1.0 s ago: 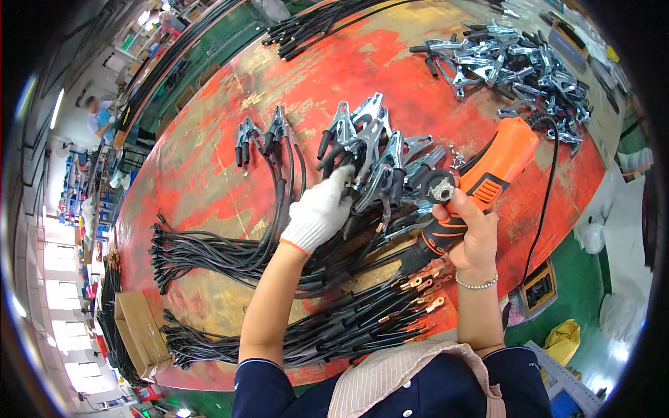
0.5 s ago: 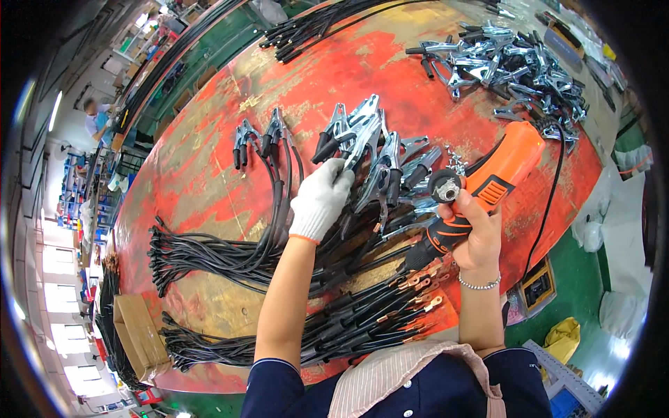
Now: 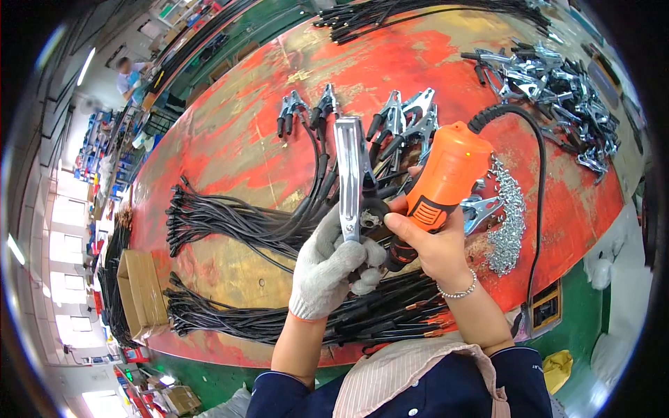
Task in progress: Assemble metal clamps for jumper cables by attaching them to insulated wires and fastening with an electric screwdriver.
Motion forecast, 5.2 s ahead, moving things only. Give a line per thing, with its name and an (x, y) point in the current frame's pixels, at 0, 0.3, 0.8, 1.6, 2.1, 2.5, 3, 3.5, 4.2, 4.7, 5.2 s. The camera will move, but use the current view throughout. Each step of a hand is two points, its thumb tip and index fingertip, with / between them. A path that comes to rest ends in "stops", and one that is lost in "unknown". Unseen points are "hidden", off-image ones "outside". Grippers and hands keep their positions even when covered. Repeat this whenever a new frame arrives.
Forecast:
orange electric screwdriver: (437, 190) (435, 192) (544, 248) (529, 286) (537, 282) (446, 196) (537, 200) (539, 201) (522, 204) (454, 198) (458, 194)
metal clamp with black cable: (350, 176) (373, 178) (372, 173) (377, 169) (342, 151) (417, 188) (304, 119) stops
metal clamp with black cable: (422, 178) (422, 178) (422, 178) (422, 178) (422, 178) (422, 178) (422, 178) (412, 184) (413, 162) (395, 178) (395, 181)
left hand: (363, 248)/(362, 204) (375, 250)/(376, 203) (388, 232)/(376, 191) (397, 218)/(380, 187) (362, 209)/(346, 179) (389, 230)/(380, 192) (383, 209)/(381, 195) (409, 239)/(408, 208) (403, 221)/(400, 215) (389, 244)/(380, 205) (398, 244)/(392, 203)
right hand: (390, 221)/(408, 181) (386, 224)/(402, 191) (501, 246)/(561, 199) (495, 320)/(615, 305) (474, 273)/(548, 236) (411, 220)/(422, 187) (530, 192)/(531, 179) (533, 197)/(533, 180) (499, 213)/(507, 183) (408, 224)/(430, 178) (421, 219)/(443, 169)

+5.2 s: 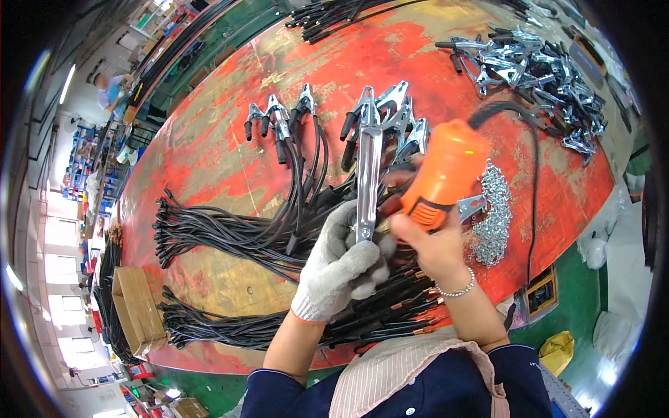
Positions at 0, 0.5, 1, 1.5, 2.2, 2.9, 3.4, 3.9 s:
orange electric screwdriver: (435, 191) (519, 272) (519, 271) (508, 263) (532, 277) (490, 188) (504, 191) (517, 194)
metal clamp with black cable: (368, 182) (361, 178) (358, 177) (340, 176) (329, 166) (247, 73) (259, 119) (259, 119)
metal clamp with black cable: (400, 120) (400, 120) (400, 120) (400, 120) (400, 120) (400, 120) (400, 120) (369, 109)
left hand: (373, 247)/(367, 203) (371, 231)/(362, 197) (372, 229)/(361, 196) (369, 222)/(342, 191) (340, 218)/(317, 192) (277, 92)/(254, 65) (377, 189)/(377, 172) (369, 174)/(365, 158)
right hand: (396, 220)/(417, 166) (531, 311)/(617, 254) (533, 308)/(614, 255) (518, 272)/(602, 245) (508, 287)/(593, 218) (469, 182)/(478, 161) (500, 180)/(501, 168) (510, 185)/(515, 170)

